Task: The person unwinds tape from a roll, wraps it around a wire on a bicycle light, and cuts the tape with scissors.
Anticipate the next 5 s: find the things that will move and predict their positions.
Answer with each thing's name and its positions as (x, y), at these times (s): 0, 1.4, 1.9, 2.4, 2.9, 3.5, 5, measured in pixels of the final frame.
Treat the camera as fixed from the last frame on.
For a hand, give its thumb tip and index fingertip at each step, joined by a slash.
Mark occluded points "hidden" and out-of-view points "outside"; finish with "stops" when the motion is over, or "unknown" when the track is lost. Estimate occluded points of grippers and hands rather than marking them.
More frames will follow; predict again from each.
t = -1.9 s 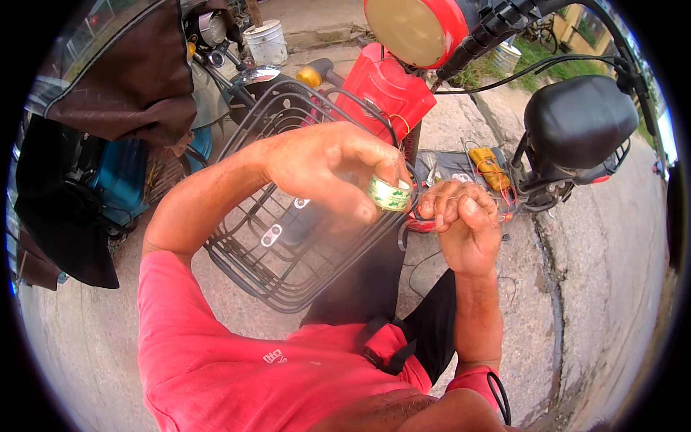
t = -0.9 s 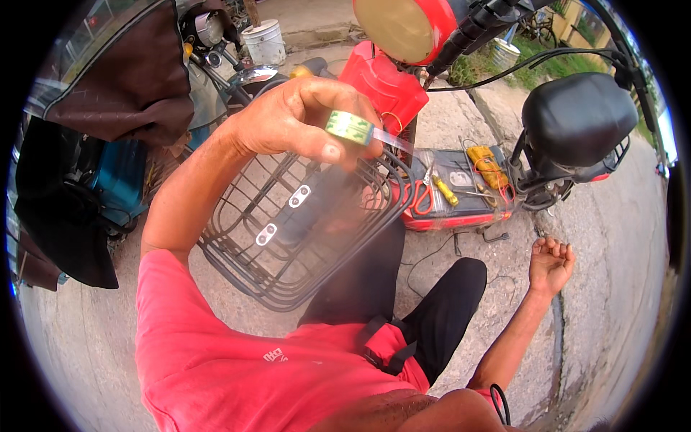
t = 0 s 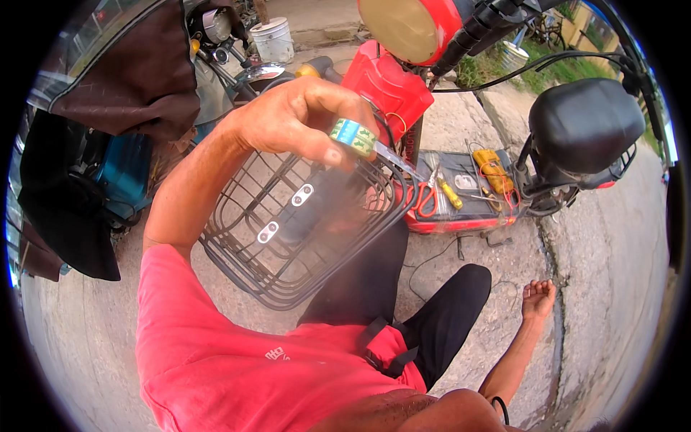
roll of clear tape with green and blue core: (353, 137) (280, 379) (286, 375) (288, 397) (353, 204) (361, 197) (372, 178)
scissors with orange handles: (426, 192) (426, 192) (426, 192) (426, 192) (426, 192) (426, 192) (431, 291)
left hand: (335, 166)/(357, 150) (272, 373)/(270, 353) (281, 368)/(278, 352) (280, 390)/(276, 366) (326, 229)/(349, 210) (342, 222)/(356, 202) (354, 208)/(367, 190)
right hand: (551, 282)/(545, 285) (452, 392)/(443, 377) (443, 369)/(439, 354) (448, 395)/(445, 382) (459, 254)/(448, 247) (450, 203)/(445, 201) (415, 341)/(393, 276)

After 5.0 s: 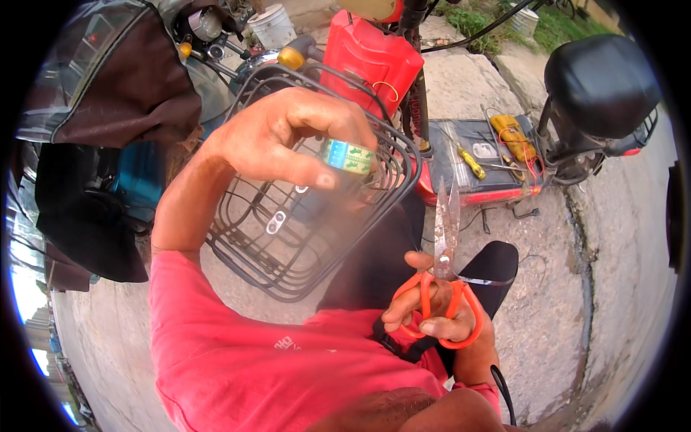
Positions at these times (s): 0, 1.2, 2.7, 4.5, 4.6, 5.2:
roll of clear tape with green and blue core: (349, 158) (357, 157) (330, 98) (341, 104) (342, 103) (354, 109)
scissors with orange handles: (443, 274) (389, 249) (434, 189) (441, 196) (443, 194) (435, 179)
left hand: (330, 195)/(347, 172) (340, 191)/(356, 168) (321, 127)/(321, 109) (334, 135)/(360, 112) (336, 135)/(361, 113) (348, 133)/(351, 103)
right hand: (422, 332)/(398, 260) (364, 296)/(364, 229) (432, 196)/(444, 180) (442, 190)/(453, 191) (444, 187)/(454, 188) (436, 145)/(437, 142)

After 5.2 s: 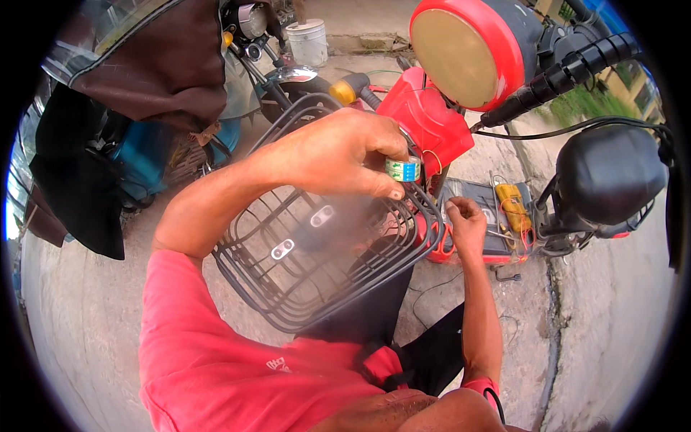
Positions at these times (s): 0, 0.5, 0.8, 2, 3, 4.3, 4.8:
roll of clear tape with green and blue core: (403, 171) (406, 170) (404, 175) (390, 161) hidden hidden hidden
thin yellow wire: (434, 154) (434, 154) (434, 154) (434, 154) (422, 117) (411, 111) (411, 111)
left hand: (392, 193)/(401, 163) (395, 193)/(404, 160) (395, 196)/(407, 165) (403, 175)/(406, 164) (407, 107)/(409, 110) (398, 113)/(398, 114) (397, 111)/(402, 116)
right hand: (448, 206)/(449, 203) (424, 196)/(433, 181) (424, 192)/(430, 180) (448, 167)/(444, 170) (426, 136)/(439, 126) (409, 128)/(417, 116) (411, 130)/(415, 117)

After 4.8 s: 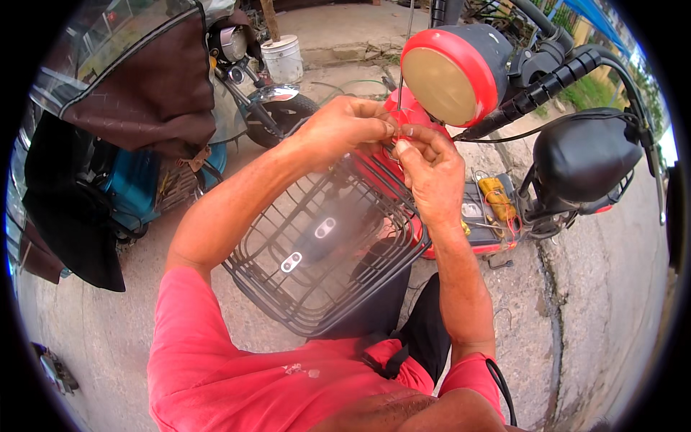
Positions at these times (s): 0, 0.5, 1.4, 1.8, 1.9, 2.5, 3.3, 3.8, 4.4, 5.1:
roll of clear tape with green and blue core: hidden hidden hidden hidden hidden hidden hidden hidden (386, 111) (427, 128)
left hand: (388, 130)/(392, 134) (385, 130)/(390, 134) (383, 136)/(386, 141) (381, 133)/(386, 136) (381, 133)/(384, 135) (382, 126)/(380, 129) (381, 123)/(378, 127) (382, 117)/(378, 117) (384, 125)/(382, 112) (418, 138)/(421, 115)
right hand: (401, 145)/(402, 133) (403, 145)/(406, 131) (400, 139)/(395, 135) (401, 136)/(396, 134) (400, 136)/(396, 135) (392, 139)/(395, 141) (396, 136)/(394, 136) (392, 138)/(395, 138) (387, 138)/(387, 136) (389, 140)/(388, 138)

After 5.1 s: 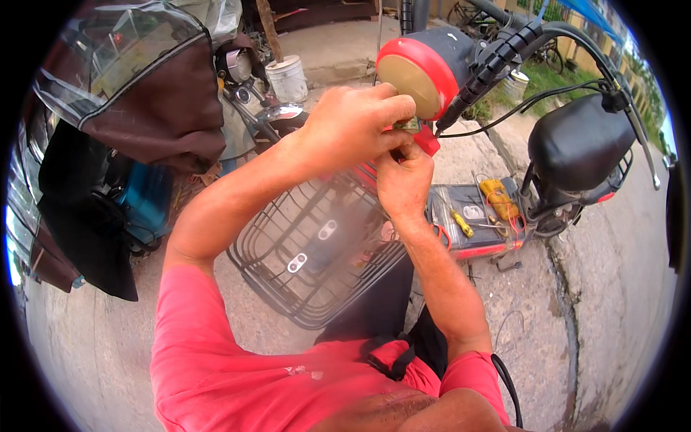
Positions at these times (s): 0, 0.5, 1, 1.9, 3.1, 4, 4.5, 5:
roll of clear tape with green and blue core: (406, 125) (399, 121) (393, 118) (359, 125) (360, 139) (398, 125) (373, 144) (372, 159)
left hand: (399, 136)/(399, 115) (397, 135)/(397, 122) (358, 131)/(357, 121) (356, 135)/(353, 129) (360, 159)/(356, 139) (396, 135)/(392, 115) (366, 128)/(379, 106) (371, 145)/(380, 139)

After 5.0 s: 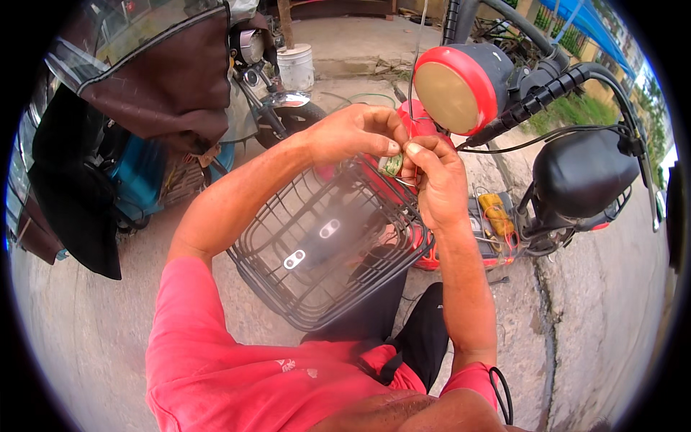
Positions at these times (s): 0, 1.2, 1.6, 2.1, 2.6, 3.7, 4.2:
thin yellow wire: (409, 135) (406, 148) (406, 147) (404, 146) (400, 145) hidden hidden
left hand: (392, 149)/(400, 144) (381, 151)/(388, 147) (384, 152)/(391, 148) (383, 151)/(389, 145) (379, 141)/(380, 143) (392, 134)/(395, 132) (438, 130)/(408, 126)

